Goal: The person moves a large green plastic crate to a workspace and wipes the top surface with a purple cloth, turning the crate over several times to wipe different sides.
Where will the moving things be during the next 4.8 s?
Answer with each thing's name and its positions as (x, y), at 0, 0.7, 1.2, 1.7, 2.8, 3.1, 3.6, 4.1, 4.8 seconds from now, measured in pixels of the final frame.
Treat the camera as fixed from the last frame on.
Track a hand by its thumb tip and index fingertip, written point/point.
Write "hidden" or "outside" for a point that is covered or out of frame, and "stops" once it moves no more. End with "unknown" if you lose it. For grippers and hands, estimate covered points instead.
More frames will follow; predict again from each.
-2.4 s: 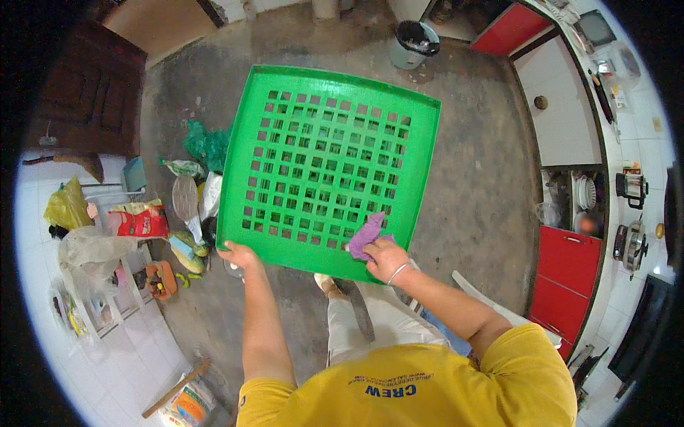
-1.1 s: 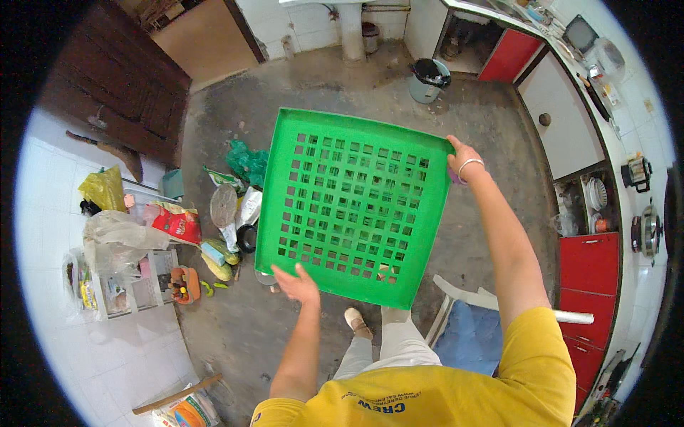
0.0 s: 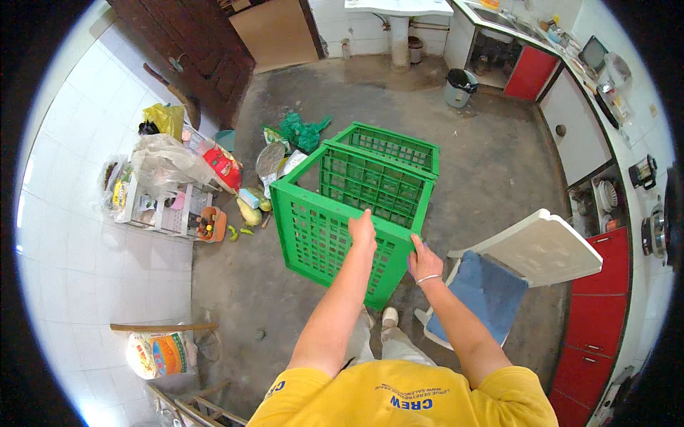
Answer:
green plastic crate rack: (358, 208) (353, 232) (352, 244) (350, 245) (345, 249) (327, 268) (315, 272) stops
purple cloth: hidden (401, 328) (416, 310) (430, 274) (421, 264) (408, 261) (350, 237) (290, 229) (298, 228)
left hand: (368, 209)/(361, 216) (342, 291)/(341, 294) (333, 314)/(336, 314) (318, 295)/(313, 294) (331, 322)/(324, 325) (308, 342)/(300, 343) (305, 281)/(291, 282) (266, 265)/(259, 264) (270, 257)/(272, 265)
right hand: (415, 254)/(416, 236) (399, 322)/(405, 305) (418, 298)/(422, 292) (438, 258)/(439, 258) (418, 250)/(422, 251) (402, 245)/(406, 247) (339, 231)/(343, 227) (291, 230)/(287, 226) (297, 232)/(297, 232)

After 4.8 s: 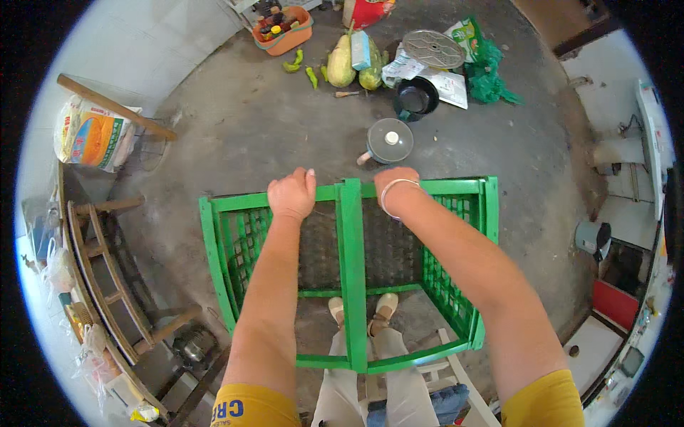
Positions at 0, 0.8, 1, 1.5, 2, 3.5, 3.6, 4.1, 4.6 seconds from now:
green plastic crate rack: (351, 267) (352, 271) (348, 269) (359, 275) (358, 266) (310, 328) (266, 311) (180, 288) (155, 296)
purple cloth: (405, 203) (416, 216) (431, 266) (459, 327) (488, 332) (461, 329) (438, 315) (273, 312) (159, 319)
left hand: (312, 172)/(302, 181) (310, 168)/(300, 176) (303, 166)/(298, 157) (369, 294)/(335, 275) (359, 294)/(329, 278) (241, 392)/(221, 361) (175, 364)/(157, 339) (114, 324)/(106, 321) (119, 335)/(115, 328)
right hand: (391, 193)/(389, 189) (418, 203)/(410, 182) (439, 251)/(440, 252) (482, 312)/(462, 313) (503, 324)/(487, 314) (479, 320)/(466, 315) (455, 307)/(444, 299) (268, 315)/(279, 300) (168, 345)/(156, 322)

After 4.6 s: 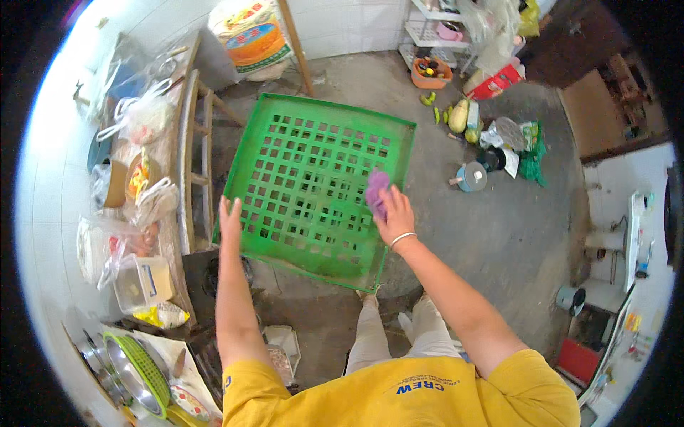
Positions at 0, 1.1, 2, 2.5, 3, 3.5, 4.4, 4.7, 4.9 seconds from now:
green plastic crate rack: (317, 188) (326, 182) (342, 198) (344, 197) (342, 199) (338, 209) (345, 215) (341, 225) (343, 225)
purple cloth: (377, 193) (398, 239) stops
left hand: (240, 201)/(224, 195) (376, 291)/(374, 292) (344, 327)/(349, 334) (364, 286)/(356, 287) (370, 292)/(365, 291) (363, 313)/(358, 311) (377, 320)/(376, 311) (385, 314)/(384, 308) (386, 312)/(385, 307)
right hand: (376, 214)/(386, 192) (384, 192)/(389, 203) (425, 182)/(420, 190) (475, 185)/(471, 191) (479, 188)/(475, 194) (463, 189)/(459, 193) (414, 187)/(419, 194) (406, 207)/(412, 207) (410, 210)/(414, 215)

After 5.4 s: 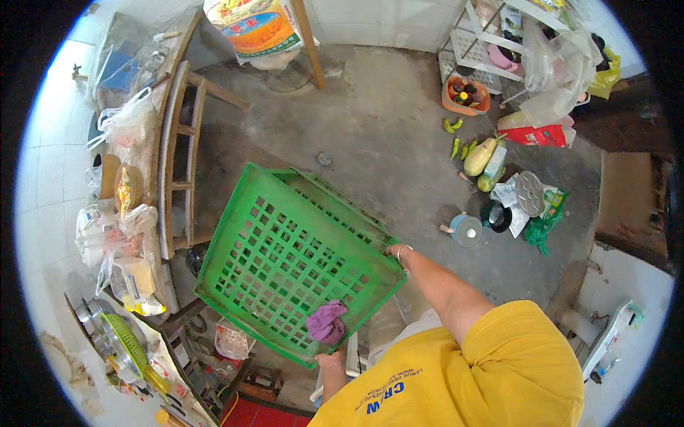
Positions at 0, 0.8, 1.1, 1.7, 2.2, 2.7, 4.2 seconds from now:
green plastic crate rack: (299, 265) (297, 256) (284, 266) (286, 273) (287, 268) (282, 279) (295, 255)
left hand: (312, 338)/(318, 327) (318, 346)/(329, 334) (313, 354)/(325, 344) (322, 330)/(329, 325) (306, 335)/(305, 326) (290, 347)/(296, 341) (283, 337)/(277, 337)
right hand: (381, 252)/(382, 257) (425, 232)/(422, 235) (411, 269)/(409, 269) (346, 334)/(350, 333) (334, 313)/(337, 315) (334, 316)/(337, 318) (396, 202)/(398, 202)

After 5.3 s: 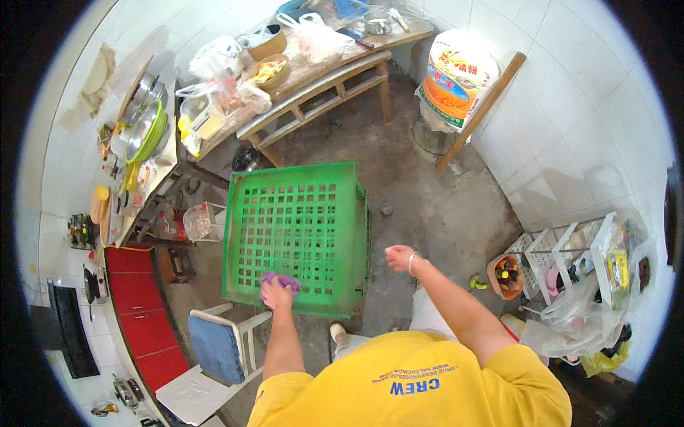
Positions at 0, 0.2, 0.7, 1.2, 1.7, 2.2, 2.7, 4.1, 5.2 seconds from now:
green plastic crate rack: (294, 237) (294, 237) (294, 237) (294, 237) (296, 248) (301, 249) (299, 250) (283, 247) (296, 255)
purple cloth: (280, 283) (283, 286) (300, 268) (300, 255) (295, 265) stops
left hand: (288, 286)/(276, 277) (282, 290)/(278, 285) (303, 259)/(298, 258) (320, 254)/(305, 252) (348, 320)/(362, 336) (355, 307)/(349, 298) (358, 313)/(351, 305) (287, 322)/(306, 324) (291, 329)/(307, 331)
right hand: (387, 248)/(385, 253) (419, 219)/(419, 225) (411, 182)/(411, 188) (377, 179)/(377, 185) (357, 194)/(367, 206) (360, 202)/(364, 208) (355, 196)/(358, 203) (293, 165)/(313, 171) (358, 194)/(368, 203)

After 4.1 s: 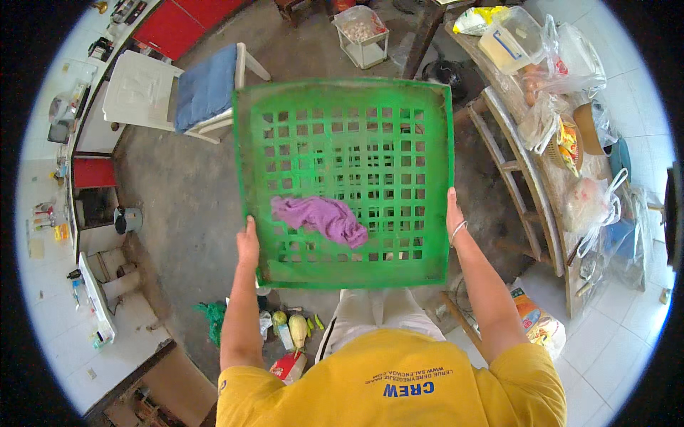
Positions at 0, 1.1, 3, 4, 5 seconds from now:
green plastic crate rack: (344, 184) (336, 193) (321, 192) (321, 196) (326, 193)
left hand: (251, 216)/(258, 229) (244, 221)/(250, 233) (227, 217)/(230, 225) (239, 221)/(227, 230) (230, 221)/(229, 231)
right hand: (453, 190)/(444, 203) (416, 244)/(407, 253) (384, 244)/(380, 247) (377, 251)/(378, 250) (390, 245)/(397, 246)

